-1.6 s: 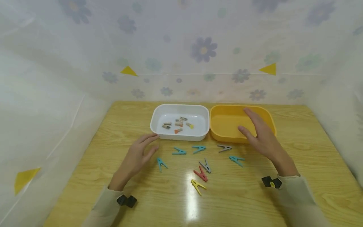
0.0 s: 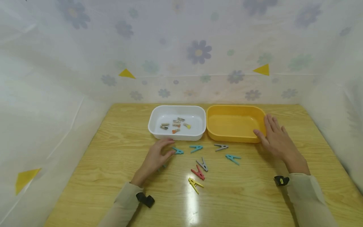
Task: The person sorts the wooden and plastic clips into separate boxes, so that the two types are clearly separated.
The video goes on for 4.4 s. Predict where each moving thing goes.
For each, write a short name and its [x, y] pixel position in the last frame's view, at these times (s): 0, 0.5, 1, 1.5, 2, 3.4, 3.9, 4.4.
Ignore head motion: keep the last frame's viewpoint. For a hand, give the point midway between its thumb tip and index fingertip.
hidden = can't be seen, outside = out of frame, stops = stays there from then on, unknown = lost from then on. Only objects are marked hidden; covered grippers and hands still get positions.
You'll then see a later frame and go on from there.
blue plastic clip: [178, 151] [178, 151] [178, 151] [178, 151] [178, 151] [186, 148] [192, 142] [198, 133]
left hand: [176, 147] [176, 148] [176, 150] [176, 151] [176, 152] [184, 148] [189, 142] [195, 134]

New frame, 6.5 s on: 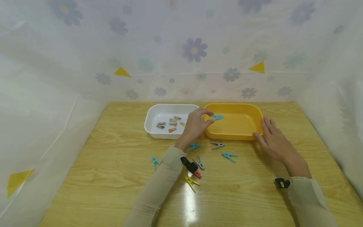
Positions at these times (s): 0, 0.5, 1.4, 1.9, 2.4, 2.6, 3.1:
blue plastic clip: hidden [222, 116] [228, 116] [227, 119] [225, 124] stops

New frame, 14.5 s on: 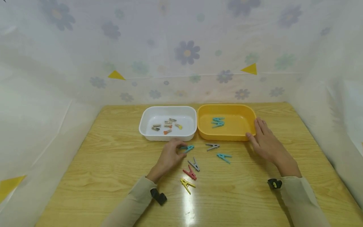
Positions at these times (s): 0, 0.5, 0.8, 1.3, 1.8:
blue plastic clip: hidden [191, 150] [192, 150] [196, 151] [208, 145]

